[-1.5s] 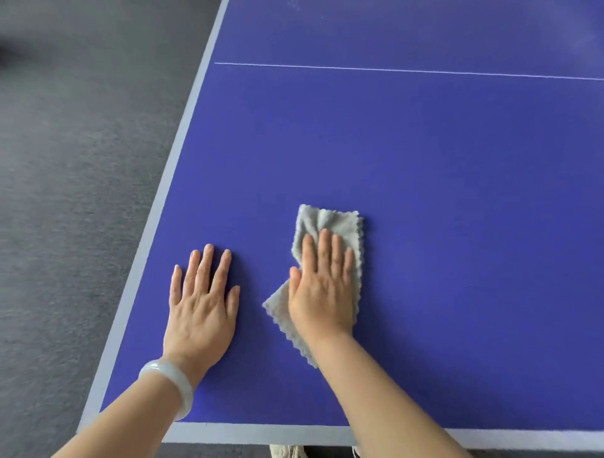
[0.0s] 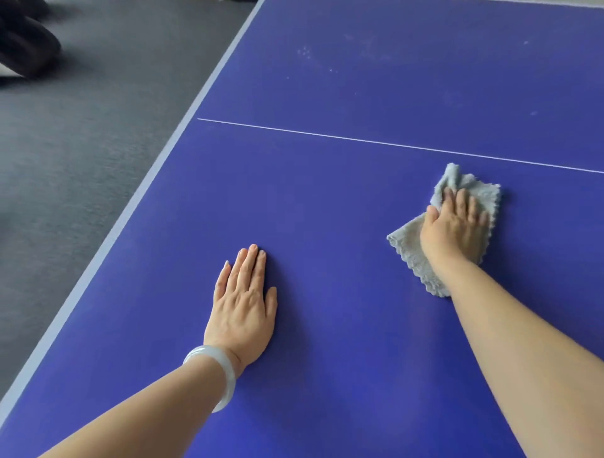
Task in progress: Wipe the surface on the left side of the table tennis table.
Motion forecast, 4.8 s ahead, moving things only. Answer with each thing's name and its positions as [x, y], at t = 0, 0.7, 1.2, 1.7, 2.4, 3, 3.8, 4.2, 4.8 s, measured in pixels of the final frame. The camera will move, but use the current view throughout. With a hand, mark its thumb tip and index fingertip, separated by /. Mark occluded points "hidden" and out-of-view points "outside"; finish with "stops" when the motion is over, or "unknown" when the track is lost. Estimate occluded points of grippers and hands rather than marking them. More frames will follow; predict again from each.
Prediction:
gray cleaning cloth: [447, 229] [428, 212] [538, 424] outside outside outside outside outside outside
left hand: [268, 284]/[257, 248] [267, 283]/[255, 247] [264, 285]/[258, 254] [363, 360]/[387, 339] [449, 433]/[428, 382] outside/[591, 335] [577, 374]/[592, 334] [582, 380]/[570, 341] outside
right hand: [435, 208]/[454, 191] [415, 190]/[435, 178] [535, 388]/[548, 353] outside/[355, 436] outside outside outside outside outside

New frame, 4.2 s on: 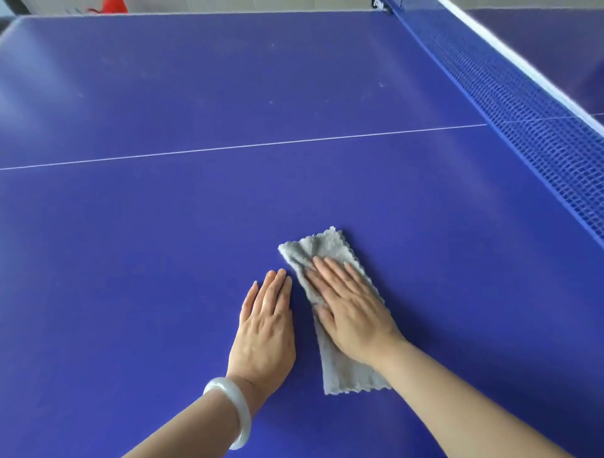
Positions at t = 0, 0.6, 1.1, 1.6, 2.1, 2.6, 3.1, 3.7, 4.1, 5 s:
gray cleaning cloth: [340, 312] [414, 271] [334, 193] [342, 221] [455, 272] [540, 264] [459, 169] [537, 314] outside outside
left hand: [278, 316]/[281, 285] [323, 234]/[314, 210] [322, 236]/[317, 216] [324, 234]/[316, 216] [320, 238]/[311, 221] [427, 225]/[415, 201] [425, 226]/[413, 205] [420, 227]/[415, 212] [518, 389]/[487, 340] [484, 421]/[500, 389]
right hand: [319, 299]/[316, 267] [392, 257]/[390, 229] [319, 191]/[303, 172] [324, 214]/[314, 194] [442, 250]/[449, 230] [523, 241]/[536, 225] [446, 155]/[447, 141] [523, 291]/[531, 268] outside outside

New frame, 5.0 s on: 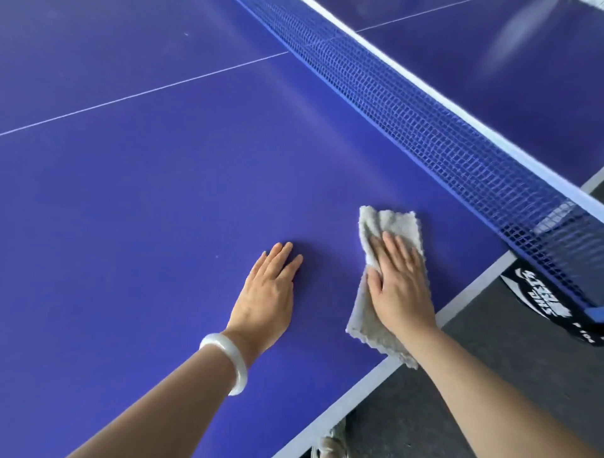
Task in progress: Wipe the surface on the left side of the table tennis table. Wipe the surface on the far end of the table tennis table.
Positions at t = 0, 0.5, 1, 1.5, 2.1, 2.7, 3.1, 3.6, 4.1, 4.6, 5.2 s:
gray cleaning cloth: [389, 285] [262, 374] [257, 326] outside outside hidden hidden hidden hidden outside outside
left hand: [283, 278]/[296, 252] [190, 337]/[192, 299] [179, 338]/[184, 299] outside outside unknown
right hand: [375, 266]/[377, 240] [236, 374]/[221, 338] [239, 304]/[235, 270] outside outside unknown

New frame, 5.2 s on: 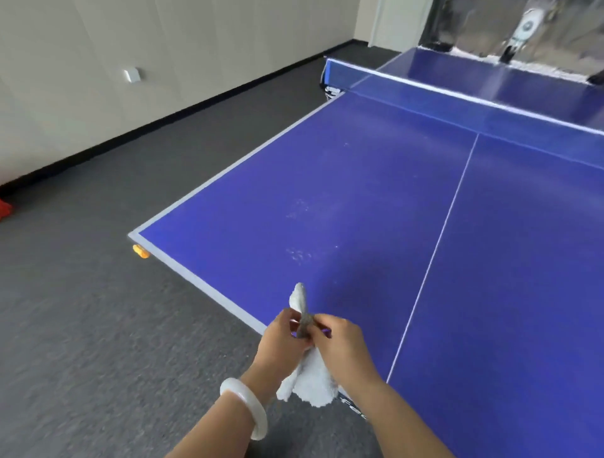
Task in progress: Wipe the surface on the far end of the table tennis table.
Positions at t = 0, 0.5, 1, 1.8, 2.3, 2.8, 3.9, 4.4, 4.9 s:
gray cleaning cloth: [306, 357] [356, 314] [353, 323] [378, 353] [364, 325] [338, 291] [285, 258] [290, 262] [317, 284]
left hand: [311, 337]/[306, 326] [325, 315]/[321, 296] [288, 282]/[298, 271] [282, 274]/[291, 262] [281, 274]/[292, 262] [281, 274]/[291, 263] [236, 231]/[243, 219] stops
right hand: [308, 324]/[301, 334] [363, 326]/[370, 314] [372, 344]/[377, 340] [376, 331]/[398, 324] [365, 306]/[388, 303] [339, 279]/[358, 268] [288, 244]/[303, 235] [289, 251]/[307, 241] [313, 265]/[337, 261]

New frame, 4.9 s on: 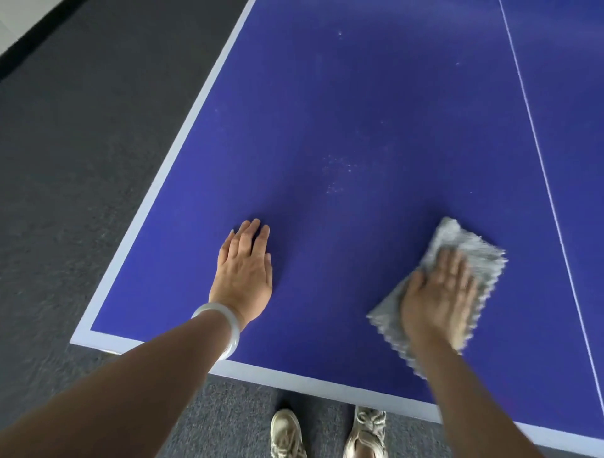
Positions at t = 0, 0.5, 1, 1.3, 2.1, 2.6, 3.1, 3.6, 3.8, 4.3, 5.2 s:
gray cleaning cloth: [439, 296] [448, 297] [411, 293] [284, 309] [190, 268] [258, 274] [175, 286] [133, 316] [119, 306] [168, 253] [233, 257]
left hand: [262, 254]/[260, 228] [262, 253]/[260, 228] [263, 251]/[262, 225] [252, 243]/[251, 219] [204, 249]/[188, 221] [278, 260]/[271, 227] [193, 263]/[162, 239] [142, 294]/[102, 292] [108, 284]/[68, 295] [179, 234]/[151, 211] [150, 263]/[130, 234]
right hand: [420, 269]/[450, 247] [433, 271]/[458, 249] [391, 273]/[406, 244] [253, 296]/[263, 255] [332, 250]/[365, 225] [330, 253]/[367, 224] [318, 254]/[333, 227] [245, 247]/[251, 219] [245, 246]/[250, 220] [242, 249]/[250, 219] [223, 280]/[228, 256]

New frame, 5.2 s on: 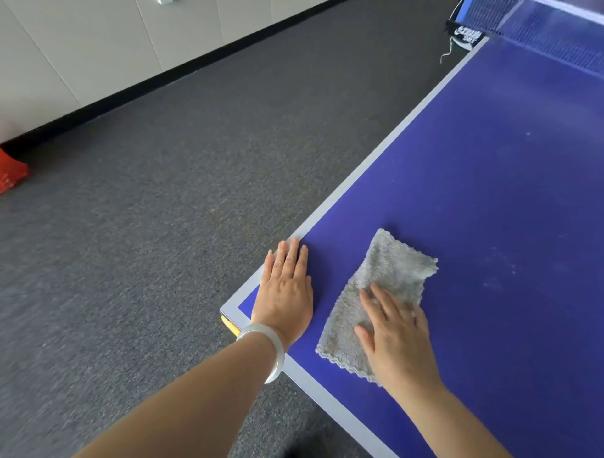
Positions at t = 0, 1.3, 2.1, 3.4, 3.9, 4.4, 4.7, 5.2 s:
gray cleaning cloth: [376, 304] [453, 343] [474, 383] [548, 411] outside outside outside outside
left hand: [304, 273]/[299, 240] [302, 274]/[298, 243] [414, 286]/[432, 249] [432, 286]/[423, 259] [579, 354]/[575, 315] [574, 353]/[572, 319] [579, 354]/[571, 321] [580, 356]/[568, 322]
right hand: [360, 322]/[368, 300] [441, 310]/[485, 300] [458, 355]/[445, 327] [540, 391]/[558, 351] outside outside [587, 437]/[578, 394] outside

